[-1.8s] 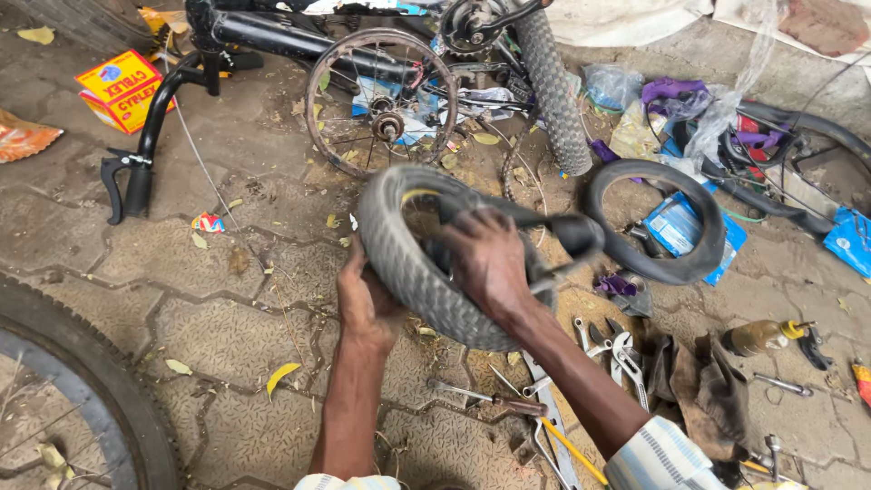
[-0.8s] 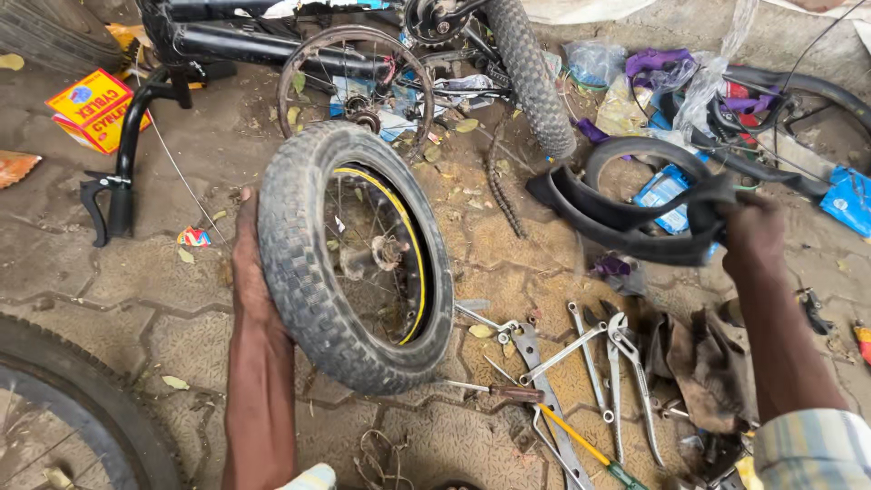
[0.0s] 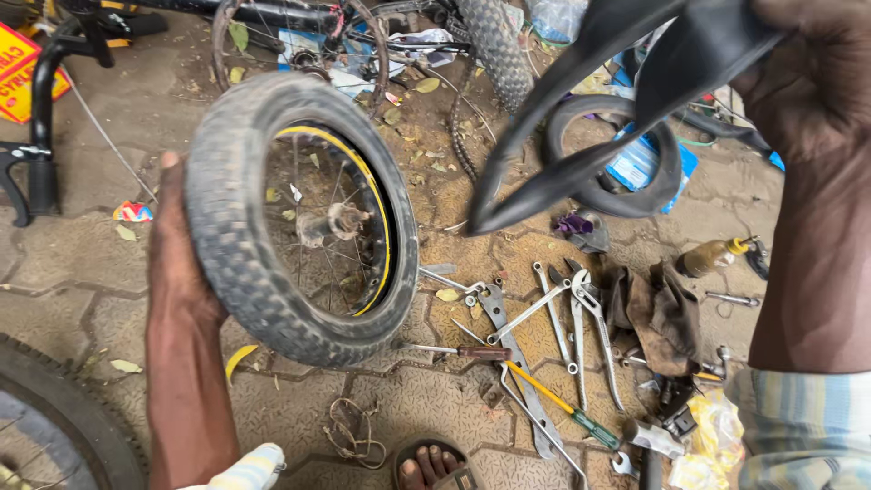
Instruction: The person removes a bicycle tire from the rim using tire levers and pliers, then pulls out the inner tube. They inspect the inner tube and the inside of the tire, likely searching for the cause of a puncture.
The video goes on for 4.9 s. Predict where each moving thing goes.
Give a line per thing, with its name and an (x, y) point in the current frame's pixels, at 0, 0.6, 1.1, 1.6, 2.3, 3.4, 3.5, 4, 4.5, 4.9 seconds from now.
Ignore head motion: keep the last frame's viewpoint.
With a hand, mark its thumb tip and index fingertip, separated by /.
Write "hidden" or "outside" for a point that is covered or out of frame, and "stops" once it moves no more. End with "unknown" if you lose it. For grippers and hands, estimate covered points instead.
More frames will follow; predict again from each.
small bicycle wheel with yellow rim and grey tire: (306, 220) (276, 269) stops
black deflated inner tube: (626, 95) (426, 157) (306, 195) (316, 218) (327, 220) (334, 228) stops
screwdriver with reddish-brown handle: (463, 351) (463, 351) (463, 351) (462, 300) hidden (483, 291) stops
left hand: (163, 161)/(216, 158) (154, 235)/(139, 233) (244, 194)/(232, 193) (273, 232)/(258, 229) (315, 262)/(299, 242) (333, 279)/(319, 245) (334, 277)/(318, 244) (341, 276)/(323, 240) stops

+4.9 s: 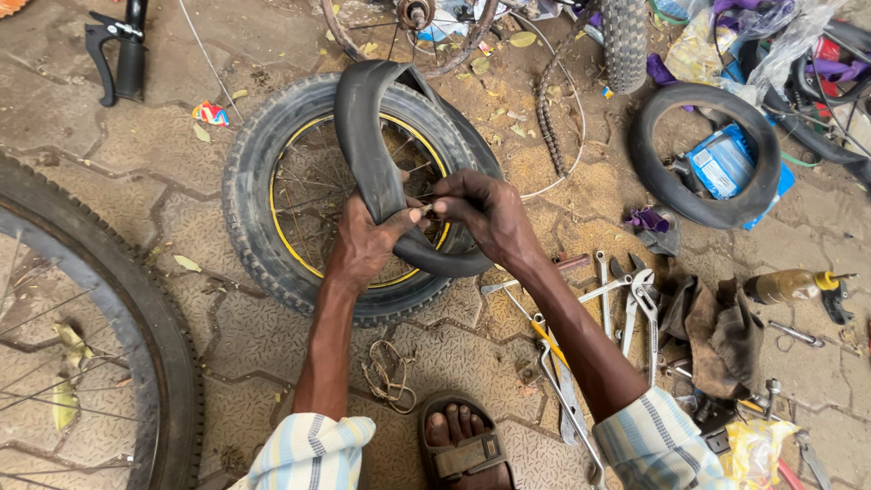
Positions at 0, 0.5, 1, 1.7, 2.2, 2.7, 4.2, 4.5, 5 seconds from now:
black deflated inner tube: (415, 169) (418, 170) (423, 174) (421, 119) (460, 196) (435, 168) (435, 173) stops
thin steel cable: (211, 60) (211, 60) (211, 60) (195, 38) outside (367, 88) (661, 417) (661, 417) (570, 309)
left hand: (415, 215)/(402, 177) (417, 219)/(408, 181) (437, 216)/(422, 213) (468, 250)/(456, 233) (465, 241)/(459, 235) (426, 209)/(421, 185) (431, 232)/(425, 210) (442, 222)/(436, 195) (448, 225)/(441, 199)
right hand: (440, 205)/(434, 197) (440, 212)/(435, 208) (432, 173)/(429, 162) (262, 134)/(262, 125) (376, 38)/(354, 33) (580, 271)/(568, 234) (625, 168)/(649, 168) (641, 196)/(662, 192) (586, 230)/(576, 218)

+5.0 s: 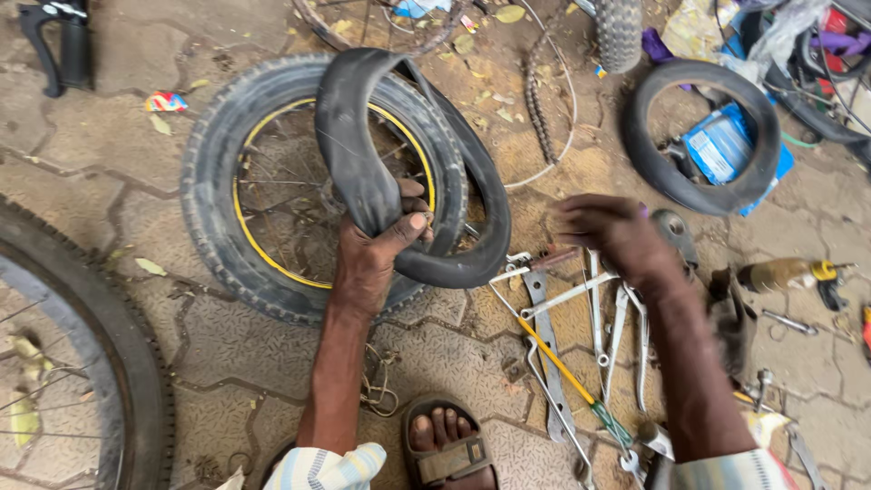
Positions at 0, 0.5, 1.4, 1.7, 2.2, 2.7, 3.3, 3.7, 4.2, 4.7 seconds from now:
thin steel cable: (551, 310) (473, 216) (446, 226) (451, 270) (457, 302) (465, 320) (463, 359) (488, 337) (556, 455) (561, 469)
right hand: (574, 219)/(564, 206) (468, 220)/(466, 199) (457, 203)/(452, 197) (455, 210)/(451, 203) (468, 211)/(455, 217) (473, 216)/(452, 218) (452, 214)/(448, 215) (472, 227)/(472, 227) (446, 234)/(437, 228) (595, 269)/(592, 243)

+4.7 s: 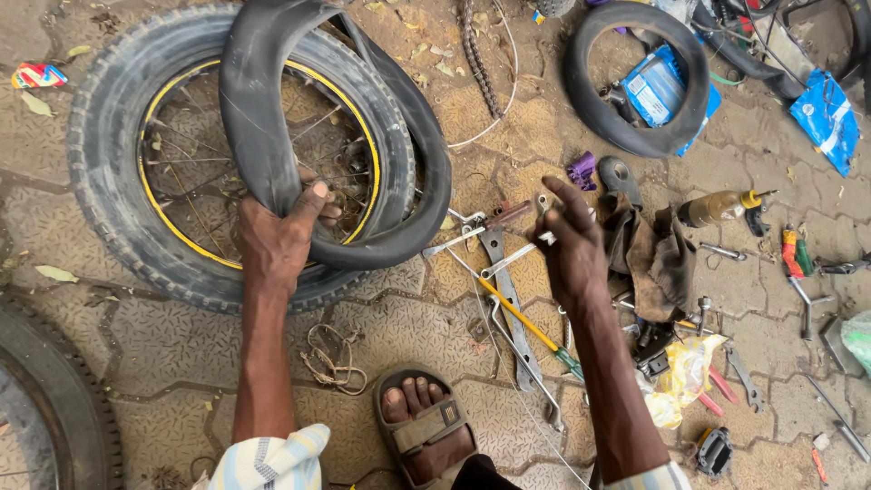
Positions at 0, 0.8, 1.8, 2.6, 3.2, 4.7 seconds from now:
right hand: (546, 219)/(541, 194) (522, 238)/(518, 233) (504, 229)/(507, 225) (537, 228)/(528, 209) (527, 223)/(522, 221) (353, 200)/(350, 188)

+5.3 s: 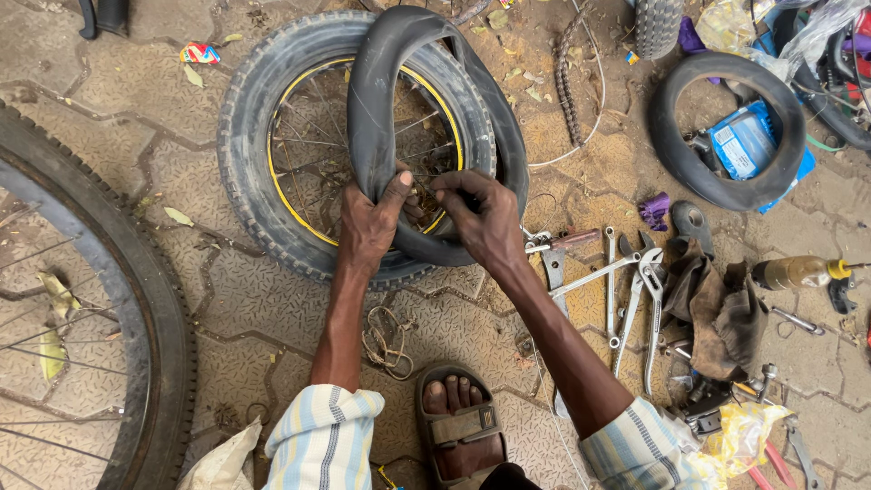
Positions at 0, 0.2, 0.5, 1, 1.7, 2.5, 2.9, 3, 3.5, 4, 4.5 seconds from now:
black deflated inner tube: (437, 136) (438, 136) (445, 135) (450, 142) (476, 156) (476, 151) (467, 136) (465, 133) (461, 137) (464, 139) (469, 137)
left hand: (409, 176)/(409, 177) (409, 177)/(408, 176) (409, 178)/(406, 178) (405, 177)/(404, 187) (428, 198)/(419, 185) (425, 188)/(416, 171) (431, 196)/(432, 167) (437, 197)/(436, 166) (454, 196)/(440, 163) (458, 196)/(446, 173) (462, 200)/(439, 185)
right hand: (439, 197)/(433, 189) (435, 198)/(429, 190) (423, 194)/(422, 183) (427, 187)/(420, 186) (591, 232)/(587, 231) (499, 332)/(497, 330) (483, 214)/(486, 197) (479, 199)/(482, 179) (479, 191)/(478, 176) (471, 182)/(467, 190) (465, 175)/(463, 189)

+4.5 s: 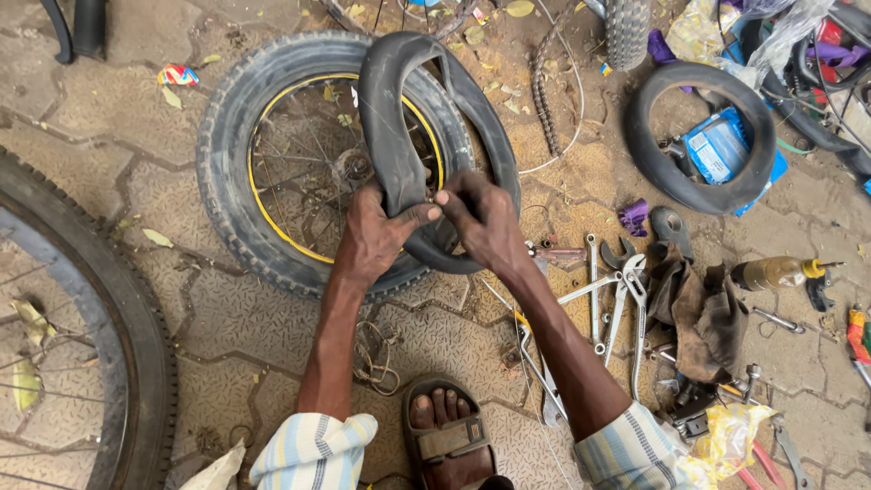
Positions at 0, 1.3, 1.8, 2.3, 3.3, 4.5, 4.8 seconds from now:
small bicycle wheel with yellow rim and grey tire: (336, 167) (336, 167) (336, 167) (336, 167) (360, 174) (392, 105) (418, 108)
black deflated inner tube: (438, 152) (456, 163) (633, 102) (781, 51) (732, 91) stops
left hand: (441, 212)/(419, 198) (430, 195)/(407, 172) (325, 127)/(330, 118) (220, 158)/(188, 175) (288, 192)/(257, 192) (409, 69)/(341, 21) (454, 80)/(381, 20)
right hand: (445, 188)/(444, 202) (433, 206)/(441, 225) unknown

